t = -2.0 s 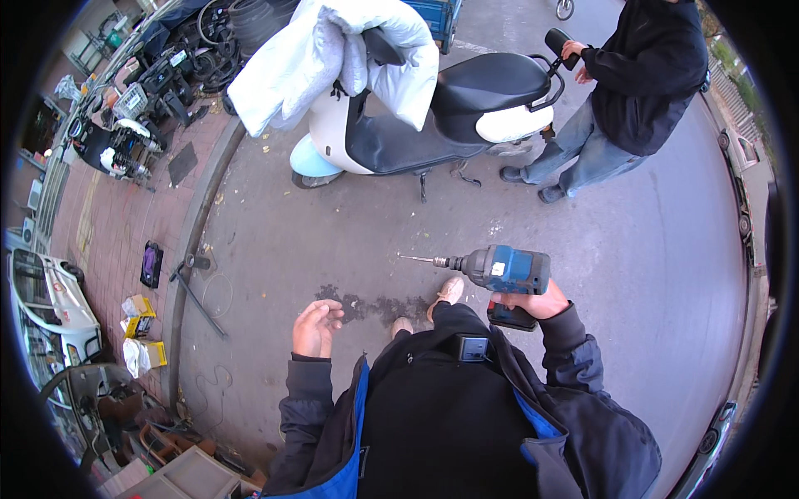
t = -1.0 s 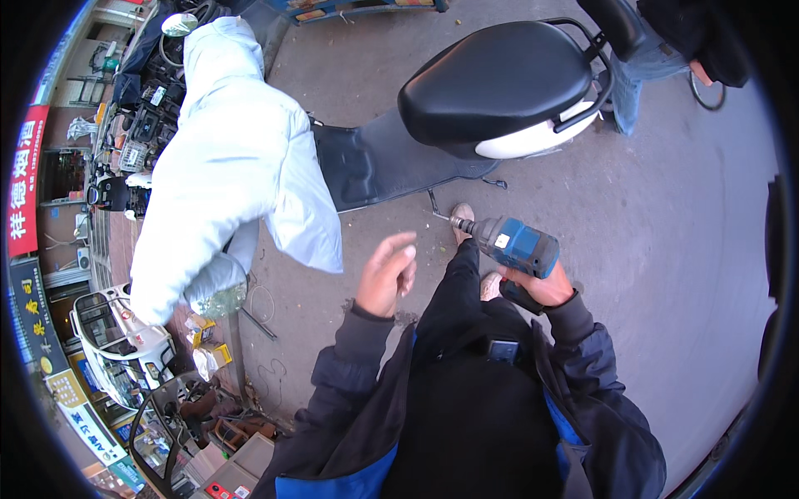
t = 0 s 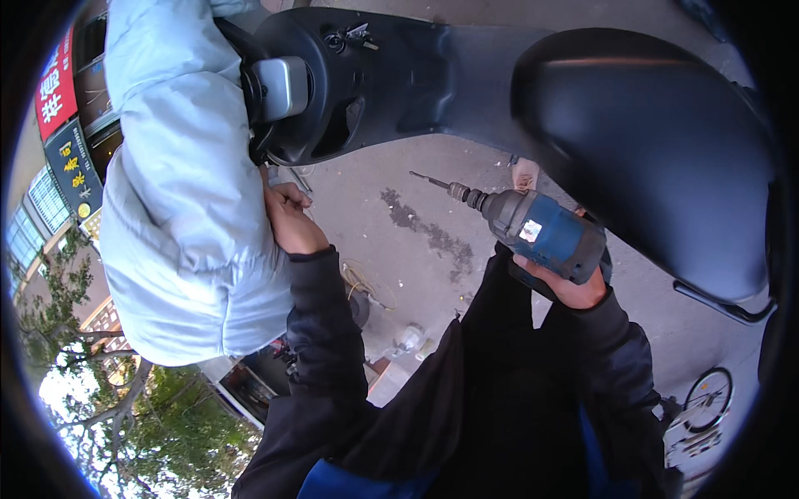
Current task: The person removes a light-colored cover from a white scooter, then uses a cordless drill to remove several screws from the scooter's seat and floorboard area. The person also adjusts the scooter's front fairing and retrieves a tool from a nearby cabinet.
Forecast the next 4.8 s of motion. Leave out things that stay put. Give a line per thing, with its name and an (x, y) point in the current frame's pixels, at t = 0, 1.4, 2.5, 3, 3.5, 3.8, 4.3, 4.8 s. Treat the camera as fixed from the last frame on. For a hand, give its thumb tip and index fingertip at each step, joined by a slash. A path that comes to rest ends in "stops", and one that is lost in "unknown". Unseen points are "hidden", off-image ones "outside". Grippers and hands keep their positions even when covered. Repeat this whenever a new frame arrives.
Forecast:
blue cordless drill: (544, 235) (390, 167) (399, 170) (456, 200) (493, 208) (492, 208) (453, 156) (439, 151)
light-colored quilted cover: (187, 200) (153, 215) (171, 207) (171, 207) (171, 207) (171, 207) hidden hidden
left hand: (257, 188)/(268, 163) (290, 161)/(261, 145) (274, 176)/(296, 168) (308, 168)/(327, 171) (354, 198)/(355, 211) (397, 166)/(413, 166) (369, 140)/(378, 136) (356, 138)/(364, 132)
right hand: (518, 265)/(528, 229) (367, 204)/(370, 197) (375, 201)/(381, 192) (434, 228)/(439, 223) (474, 226)/(474, 221) (471, 219)/(469, 216) (437, 170)/(435, 164) (423, 165)/(418, 157)

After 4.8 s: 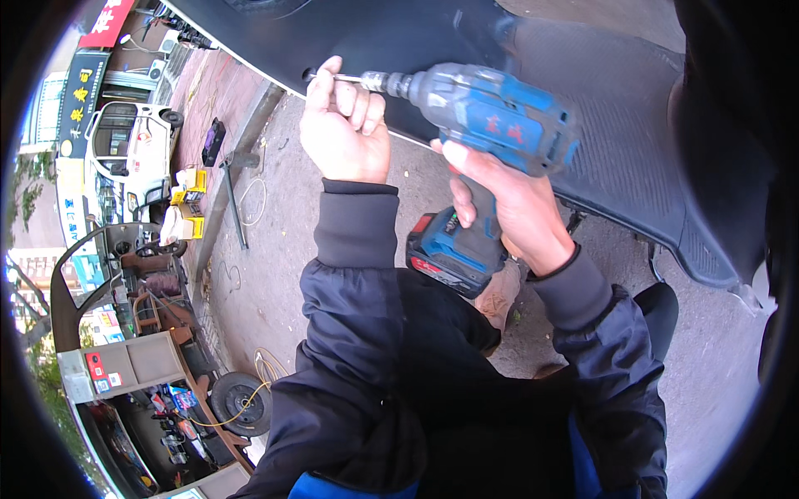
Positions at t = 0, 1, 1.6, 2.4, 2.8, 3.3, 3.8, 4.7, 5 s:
blue cordless drill: (497, 125) (468, 97) (470, 106) (475, 110) (470, 94) (472, 95) (479, 100) (559, 159) (517, 135)
left hand: (317, 73)/(339, 62) (303, 74)/(326, 58) (308, 80)/(330, 62) (304, 76)/(325, 63) (304, 80)/(327, 59) (304, 78)/(328, 57) (301, 83)/(326, 56) (298, 91)/(335, 67) (302, 94)/(339, 70)
right hand: (453, 149)/(437, 143) (432, 138)/(423, 138) (431, 142)/(428, 146) (436, 142)/(416, 145) (430, 141)/(428, 135) (434, 142)/(432, 140) (444, 148)/(437, 136) (521, 189)/(501, 169) (471, 177)/(465, 150)

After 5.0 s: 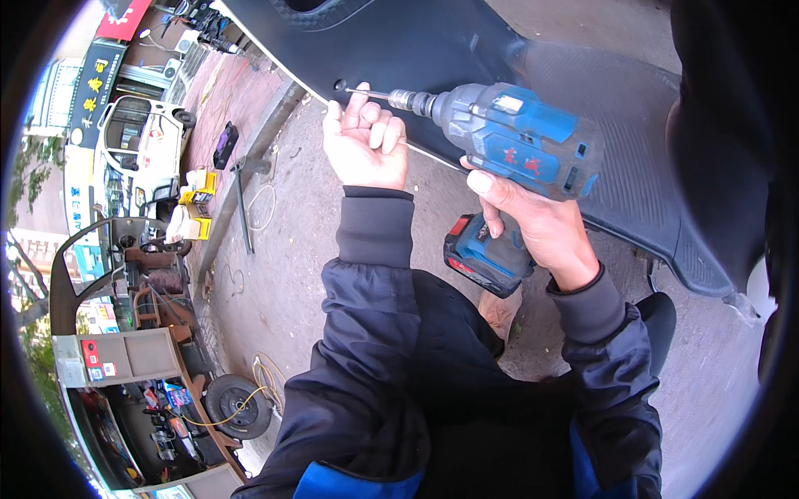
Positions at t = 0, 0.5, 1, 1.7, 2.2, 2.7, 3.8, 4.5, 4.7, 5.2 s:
blue cordless drill: (518, 146) (514, 140) (555, 172) (561, 209) (552, 202) (551, 204) (551, 206) (554, 201) (556, 202) (562, 211)
small dark screw: (340, 86) (340, 86) (388, 99) hidden hidden hidden hidden hidden hidden hidden
left hand: (329, 102)/(364, 83) (331, 103)/(368, 85) (373, 89)/(395, 98) (444, 137)/(441, 172) (447, 132)/(454, 172) (447, 132)/(453, 172) (473, 165)/(476, 172) (469, 171)/(480, 174) (468, 171)/(480, 173) (453, 163)/(478, 173)
right hand: (478, 180)/(473, 158) (471, 175)/(468, 155) (514, 199)/(510, 180) (541, 216)/(534, 220) (532, 208)/(520, 216) (531, 209)/(520, 218) (529, 214)/(518, 222) (530, 209)/(529, 221) (533, 212)/(531, 222) (541, 220)/(531, 228)

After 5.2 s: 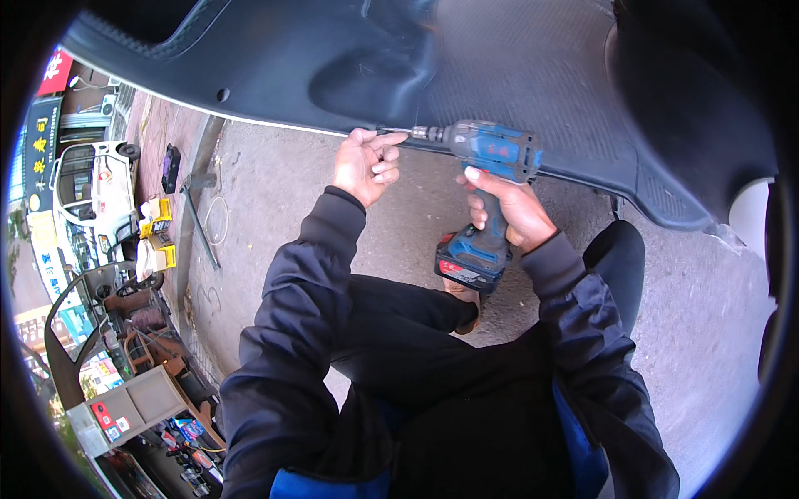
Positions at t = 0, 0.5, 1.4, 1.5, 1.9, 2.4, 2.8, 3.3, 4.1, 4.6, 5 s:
blue cordless drill: (494, 160) (536, 184) (584, 191) (583, 190) (585, 195) (588, 200) (579, 194) (596, 21) hidden outside outside
small dark screw: (378, 130) (405, 123) hidden hidden hidden hidden hidden hidden hidden hidden hidden
left hand: (372, 133)/(402, 137) (391, 114)/(406, 121) (381, 89)/(396, 89) (419, 103)/(433, 102) (396, 92)/(407, 82) (457, 147)/(451, 139) (351, 203)/(355, 185) unknown
right hand: (471, 173)/(464, 183) (517, 193)/(500, 197) (563, 199)/(546, 197) (563, 198)/(546, 197) (563, 201)/(547, 199) (558, 204)/(553, 208) (548, 213)/(544, 205) (547, 51)/(545, 50) unknown

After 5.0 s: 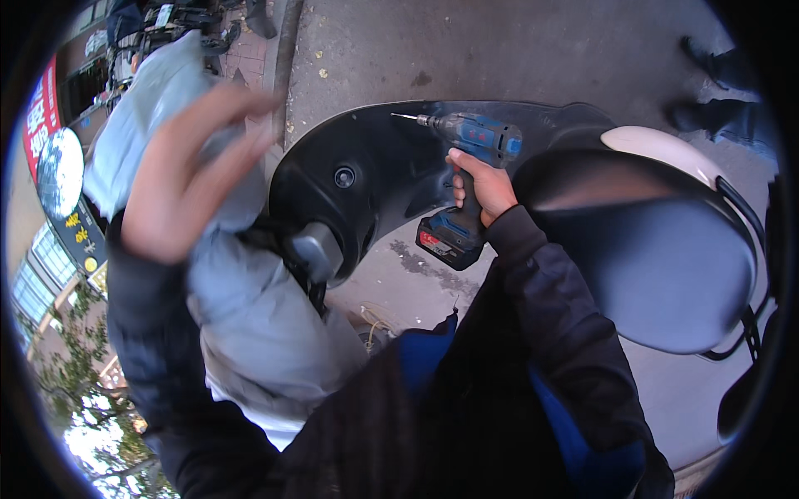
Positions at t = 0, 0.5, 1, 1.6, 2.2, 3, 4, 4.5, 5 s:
blue cordless drill: (479, 146) (460, 149) (434, 151) (428, 158) (428, 150) (430, 152) (430, 153) (429, 148) (437, 154)
left hand: (263, 138)/(266, 111) (305, 219)/(299, 162) (319, 178)/(302, 145) (397, 203)/(374, 165) (414, 220)/(391, 181) (422, 222)/(393, 184) (424, 223)/(394, 186) (423, 222)/(397, 185) (425, 221)/(403, 186)
right hand: (453, 153)/(449, 165) (442, 160)/(443, 171) (424, 167)/(424, 175) (427, 174)/(425, 178) (429, 166)/(425, 172) stops

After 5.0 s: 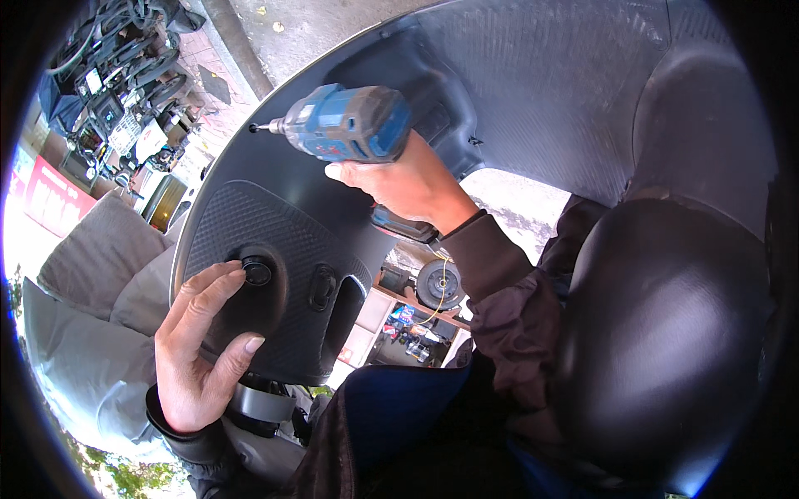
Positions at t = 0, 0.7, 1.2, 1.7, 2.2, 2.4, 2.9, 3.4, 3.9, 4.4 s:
blue cordless drill: (347, 126) (488, 187) (522, 184) (552, 163) (515, 95) (512, 89) (512, 85) (504, 78) (497, 59) (497, 58)
small dark screw: (253, 127) (285, 149) hidden hidden hidden hidden hidden hidden hidden hidden
left hand: (266, 342)/(237, 278) (265, 212)/(249, 168) (356, 133)/(371, 135) (429, 128)/(428, 113) (386, 47)/(350, 26) (374, 67)/(346, 59) (386, 74)/(354, 66) stops
right hand: (335, 170)/(343, 157) (454, 224)/(438, 212) (494, 211)/(485, 208) (514, 170)/(514, 170) (485, 101)/(477, 111) (485, 94)/(476, 107) (482, 90)/(476, 106) (477, 84)/(470, 102) (470, 75)/(472, 93) (468, 76)/(472, 93)

